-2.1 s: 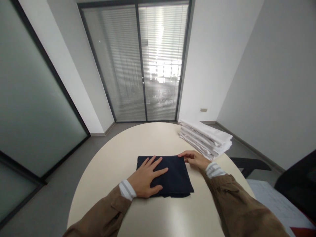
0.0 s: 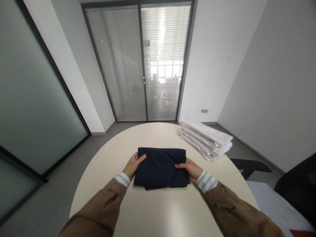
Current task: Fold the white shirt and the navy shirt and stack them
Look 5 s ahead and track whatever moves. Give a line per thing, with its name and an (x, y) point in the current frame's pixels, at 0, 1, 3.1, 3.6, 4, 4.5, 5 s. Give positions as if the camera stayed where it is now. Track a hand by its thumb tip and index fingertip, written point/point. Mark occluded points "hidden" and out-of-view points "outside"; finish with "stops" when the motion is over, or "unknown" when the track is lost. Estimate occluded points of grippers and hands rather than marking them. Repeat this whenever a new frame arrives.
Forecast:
navy shirt: (161, 167) (163, 162) (208, 127) (208, 127) (209, 127) (210, 128) (210, 130)
left hand: (147, 155)/(146, 153) (149, 158)/(149, 153) (151, 165)/(152, 162) (150, 165)/(151, 162) (150, 166)/(152, 164) (150, 166)/(152, 165) (155, 162)/(158, 157)
right hand: (175, 167)/(171, 156) (178, 161)/(174, 154) (215, 125)/(216, 121) (223, 123)/(235, 123) unknown

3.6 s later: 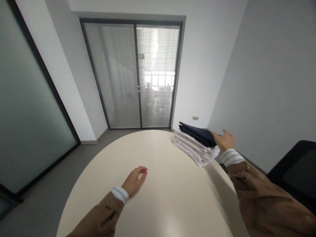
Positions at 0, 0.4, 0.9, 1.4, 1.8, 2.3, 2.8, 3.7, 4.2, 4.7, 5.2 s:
navy shirt: (198, 134) (199, 135) (200, 136) (200, 137) (200, 137) (200, 137) (200, 137) (196, 135) (163, 176) (161, 168) (169, 172)
left hand: (146, 174)/(147, 171) (146, 175)/(147, 173) (146, 175)/(148, 174) (151, 170)/(154, 165) stops

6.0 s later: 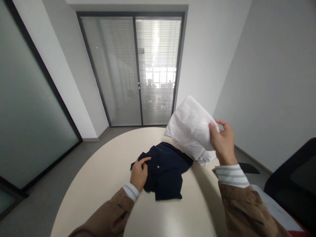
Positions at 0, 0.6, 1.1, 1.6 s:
navy shirt: (164, 169) (159, 173) (157, 174) (152, 180)
white shirt: (192, 126) (191, 147) (180, 147) hidden
right hand: (210, 125)/(214, 121) (172, 153)/(173, 154) (181, 134)/(181, 138) unknown

